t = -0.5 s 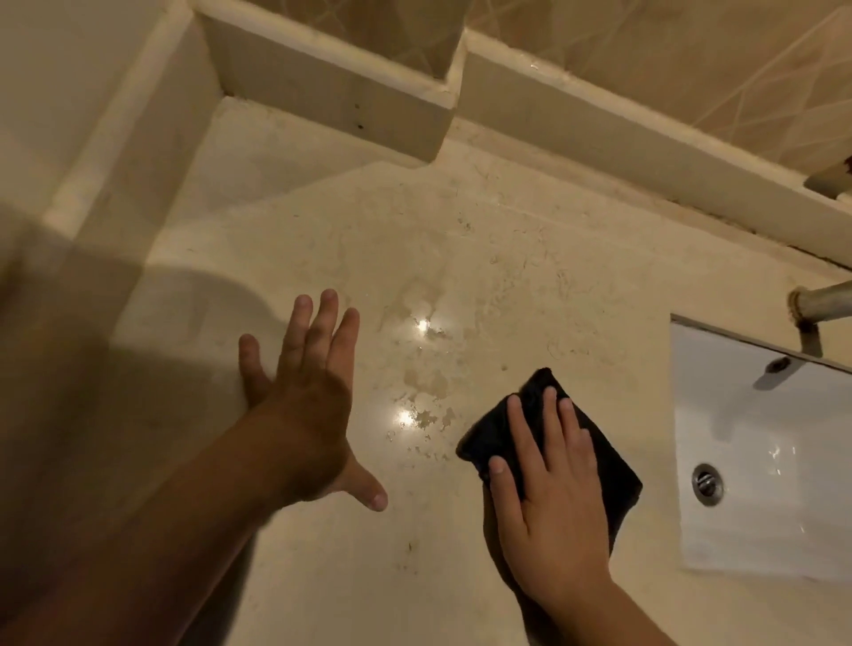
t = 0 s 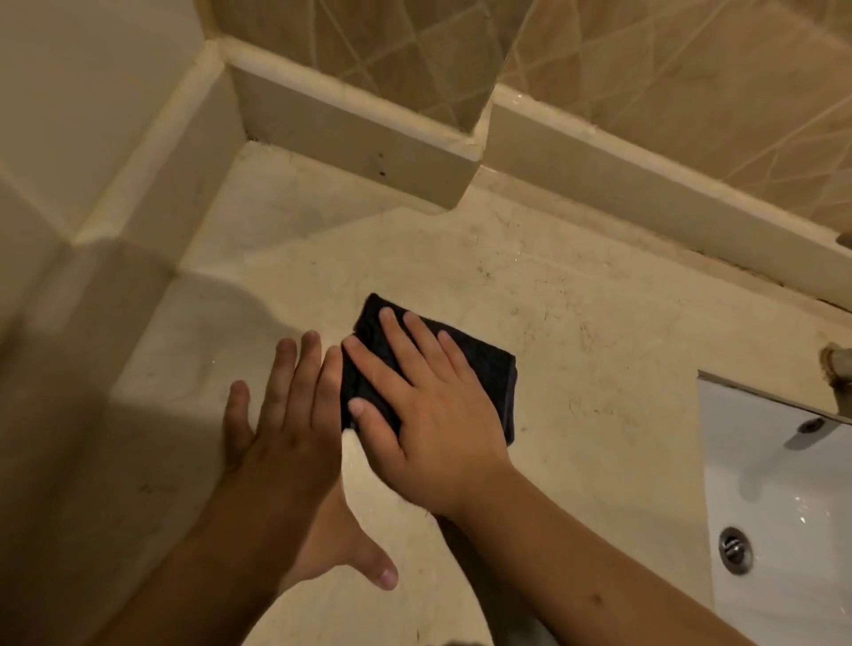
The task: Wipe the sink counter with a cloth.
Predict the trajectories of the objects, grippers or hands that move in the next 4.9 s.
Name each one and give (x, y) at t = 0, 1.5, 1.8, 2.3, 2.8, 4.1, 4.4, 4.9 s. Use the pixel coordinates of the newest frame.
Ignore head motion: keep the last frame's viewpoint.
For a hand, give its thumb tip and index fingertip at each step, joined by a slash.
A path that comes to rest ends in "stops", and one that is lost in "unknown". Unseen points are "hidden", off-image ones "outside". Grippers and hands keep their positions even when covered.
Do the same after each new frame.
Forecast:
black cloth: (429, 376) (432, 327) (583, 363) (517, 591) (424, 476) (620, 527) (673, 548) outside
right hand: (359, 397)/(356, 336) (375, 340)/(366, 291) (538, 352)/(538, 311) (544, 513)/(508, 457) (351, 488)/(341, 442) (595, 489)/(592, 458) (710, 502)/(691, 473) outside/(412, 611)

